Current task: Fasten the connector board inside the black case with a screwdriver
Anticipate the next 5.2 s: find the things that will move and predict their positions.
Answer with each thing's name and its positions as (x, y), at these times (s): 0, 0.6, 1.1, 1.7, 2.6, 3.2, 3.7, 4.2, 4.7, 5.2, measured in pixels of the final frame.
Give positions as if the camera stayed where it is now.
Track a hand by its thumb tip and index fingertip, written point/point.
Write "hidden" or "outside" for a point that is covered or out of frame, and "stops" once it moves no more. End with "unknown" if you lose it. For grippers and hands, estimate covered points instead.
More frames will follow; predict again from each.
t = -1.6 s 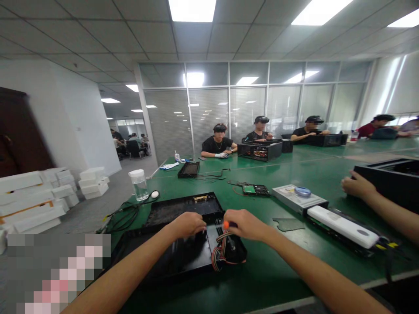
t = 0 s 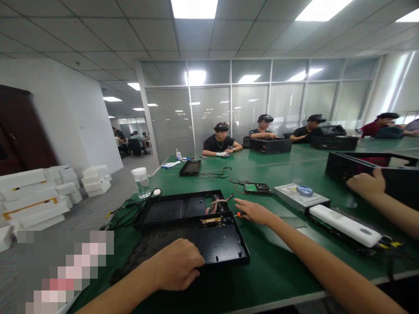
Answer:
orange-handled screwdriver: (238, 215) (239, 210) (239, 209) (233, 210) (243, 205) (240, 208) (241, 208) (228, 202) stops
left hand: (198, 275)/(196, 275) (216, 228)/(220, 226) (219, 225)/(219, 226) (226, 218)/(228, 219) (225, 221)/(228, 217) stops
right hand: (244, 217)/(235, 208) (240, 214)/(242, 217) (236, 215)/(241, 222) (233, 213)/(237, 219) (251, 193)/(252, 200) (246, 199)/(248, 205) (246, 198)/(248, 204) (226, 195)/(229, 196) (223, 188)/(232, 192) (225, 189)/(232, 192)

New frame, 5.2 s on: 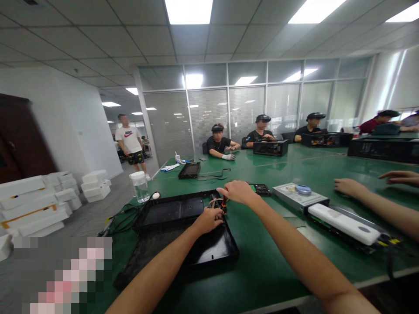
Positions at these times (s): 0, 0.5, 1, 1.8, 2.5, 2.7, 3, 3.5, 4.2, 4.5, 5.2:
orange-handled screwdriver: (224, 204) (223, 204) (222, 203) (247, 191) (228, 265) (248, 292) (240, 271) (250, 231) (259, 195) (236, 205) (230, 210)
black case panel with ribbon cables: (179, 211) (179, 211) (179, 211) (179, 211) (178, 210) (177, 212) (177, 211) (176, 239) (183, 245) (184, 246) (179, 248)
black case panel with small tan board: (181, 247) (180, 247) (178, 248) (177, 248) (175, 249) (178, 259) (181, 252) (187, 207) stops
left hand: (222, 223)/(224, 218) (222, 223)/(224, 218) (221, 223)/(224, 218) (222, 229)/(224, 230) (189, 217)/(185, 215) (188, 221)/(184, 220) (190, 219)/(191, 215) (188, 267)/(188, 264) (196, 222)/(197, 211) (192, 222)/(194, 218) (202, 225)/(205, 227)
right hand: (220, 190)/(227, 193) (219, 191)/(225, 193) (218, 191)/(224, 194) (257, 190)/(257, 197) (233, 258)/(228, 252) (247, 278)/(246, 279) (245, 261)/(245, 265) (236, 218)/(227, 207) (261, 198)/(263, 202) (235, 209)/(234, 207) (231, 216)/(235, 223)

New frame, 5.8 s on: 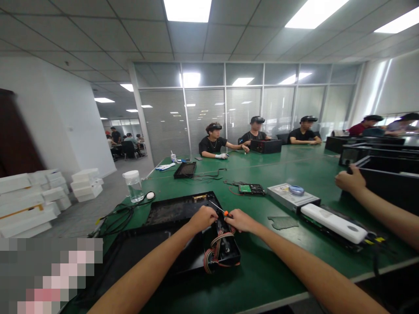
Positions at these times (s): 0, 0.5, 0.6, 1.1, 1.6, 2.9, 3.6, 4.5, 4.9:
orange-handled screwdriver: (225, 213) (227, 209) (228, 209) (232, 202) (229, 209) (221, 208) (217, 208) (216, 212) (226, 207)
left hand: (216, 218)/(219, 219) (214, 221)/(219, 221) (214, 221)/(218, 222) stops
right hand: (226, 219)/(229, 227) (226, 215)/(231, 223) (227, 214)/(232, 221) (241, 195)/(240, 199) (236, 199)/(236, 204) (218, 193)/(228, 197) (214, 196)/(218, 193) (212, 200)/(220, 198) (231, 193)/(234, 201)

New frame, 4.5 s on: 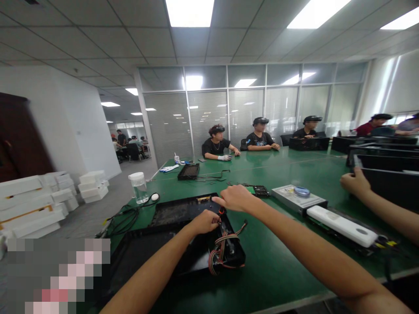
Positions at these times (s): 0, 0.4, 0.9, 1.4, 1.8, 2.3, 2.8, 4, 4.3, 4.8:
orange-handled screwdriver: (221, 213) (230, 208) (245, 196) (225, 245) (259, 277) (233, 231) (236, 213) (232, 212) stops
black case panel with ribbon cables: (175, 252) (175, 252) (176, 253) (177, 253) (192, 256) (182, 230) (175, 217) stops
black case panel with small tan board: (187, 210) (187, 210) (187, 210) (187, 210) (187, 210) (187, 210) (181, 250) (183, 253) stops
left hand: (217, 225)/(219, 227) (218, 224)/(221, 225) (200, 228)/(200, 228) (190, 221)/(192, 211) (189, 222)/(189, 221) (187, 217)/(191, 214) (180, 281)/(182, 281) (214, 229)/(215, 229) (213, 232)/(213, 233) (214, 233)/(213, 234)
right hand: (216, 201)/(225, 199) (235, 194)/(238, 203) (243, 198)/(244, 198) (234, 252)/(228, 245) (264, 282)/(257, 280) (238, 238)/(233, 234) (240, 213)/(234, 209) (230, 217)/(236, 224) stops

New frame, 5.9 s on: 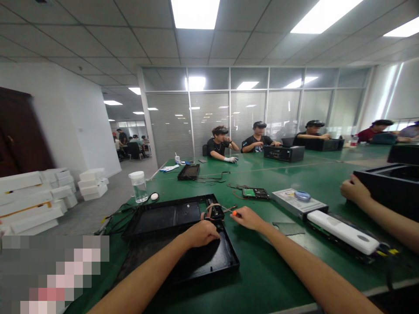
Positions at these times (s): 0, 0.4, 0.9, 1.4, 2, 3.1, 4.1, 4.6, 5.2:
orange-handled screwdriver: (233, 213) (233, 212) (235, 208) (234, 207) (235, 210) (232, 214) (224, 211) (242, 198) (249, 196)
left hand: (216, 238)/(220, 242) (217, 233)/(218, 235) (222, 227)/(220, 230) (223, 231)/(220, 232) (221, 231)/(222, 233) (221, 230)/(222, 228) (221, 230)/(222, 225) (220, 230)/(223, 226) (224, 241)/(224, 237)
right hand: (232, 217)/(237, 222) (233, 215)/(236, 219) (236, 211)/(237, 214) (237, 212)/(235, 208) (242, 197)/(243, 203) (236, 203)/(238, 209) (220, 199)/(228, 201) (253, 194)/(251, 201) (239, 204)/(242, 204)

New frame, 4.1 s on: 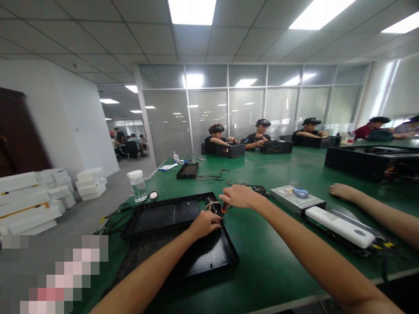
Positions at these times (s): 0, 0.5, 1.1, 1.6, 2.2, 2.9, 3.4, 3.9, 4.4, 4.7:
orange-handled screwdriver: (223, 208) (241, 195) (248, 193) (256, 295) (253, 232) (251, 200) (228, 210) (225, 211) (230, 207) (236, 204)
black case panel with ribbon cables: (172, 216) (172, 216) (172, 216) (173, 217) (181, 235) (180, 251) (183, 248) (177, 256) stops
black case panel with small tan board: (179, 255) (178, 258) (179, 258) (183, 280) (191, 210) stops
left hand: (220, 228)/(222, 222) (220, 228)/(223, 223) (224, 238)/(223, 234) (182, 231)/(182, 224) (186, 262)/(188, 258) (187, 285)/(189, 277) (187, 225)/(192, 221) (189, 229)/(186, 233) (213, 223)/(213, 223) (217, 222)/(220, 222)
right hand: (220, 197)/(228, 198) (252, 191)/(250, 198) (239, 201)/(242, 201) (264, 292)/(258, 293) (226, 221)/(220, 215) (253, 201)/(250, 198) (228, 215)/(233, 218) (225, 216)/(230, 221) (227, 211)/(232, 219) (232, 206)/(236, 215)

